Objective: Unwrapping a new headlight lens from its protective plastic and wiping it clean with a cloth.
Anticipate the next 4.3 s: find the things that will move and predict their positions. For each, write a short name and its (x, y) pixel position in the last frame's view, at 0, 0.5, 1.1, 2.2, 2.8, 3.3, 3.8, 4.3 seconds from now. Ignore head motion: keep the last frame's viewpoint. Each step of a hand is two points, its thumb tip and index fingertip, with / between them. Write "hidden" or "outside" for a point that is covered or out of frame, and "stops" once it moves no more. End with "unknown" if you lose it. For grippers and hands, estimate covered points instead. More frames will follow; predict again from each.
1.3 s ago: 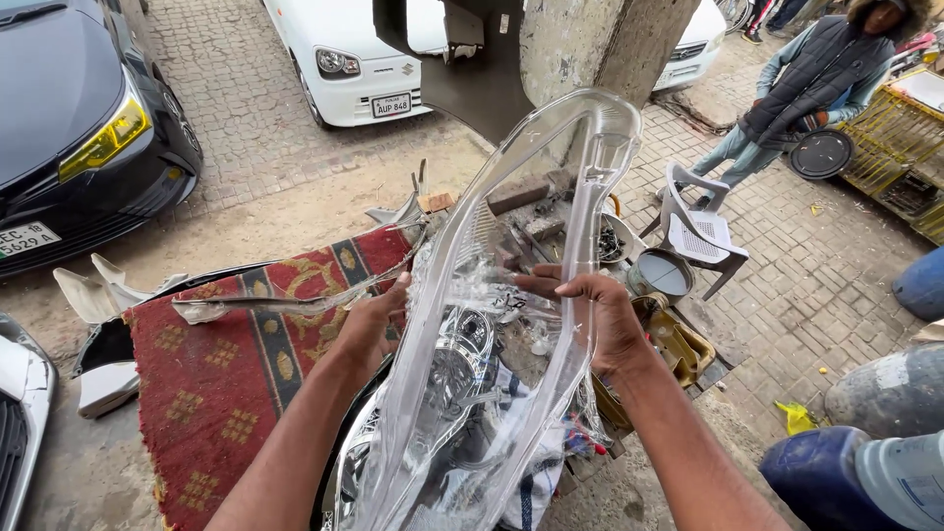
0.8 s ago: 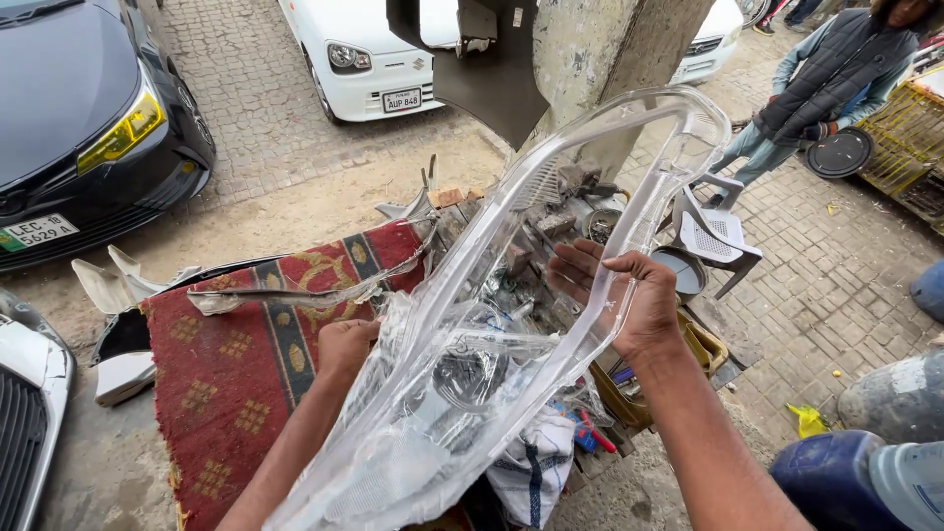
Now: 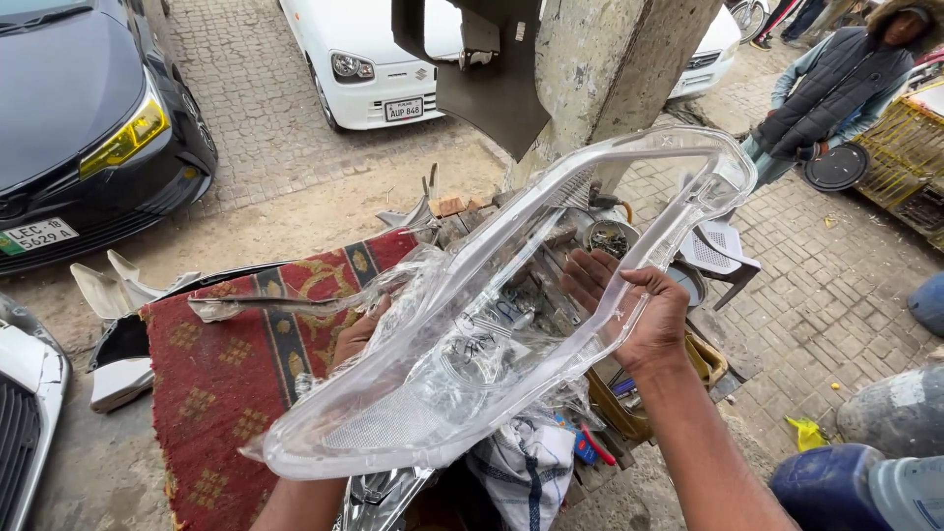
clear headlight lens: (509, 310) (526, 294) (549, 266) (506, 307) (480, 347) (466, 339) (383, 346) (393, 353)
crumpled clear plastic wrap: (413, 332) (377, 352) (291, 336) (270, 354) stops
left hand: (366, 301)/(387, 307) (360, 302)/(404, 296) (275, 301)/(301, 307) (273, 385)/(230, 381) (421, 309)/(415, 302) (429, 314)/(458, 291) (311, 318)/(326, 316) (334, 326)/(357, 322)
right hand: (622, 277)/(595, 253) (634, 276)/(612, 253) (646, 275)/(630, 254) (594, 301)/(578, 288) (559, 303)/(542, 288) (563, 272)/(540, 274) (484, 381)/(496, 385) (473, 400)/(495, 393)

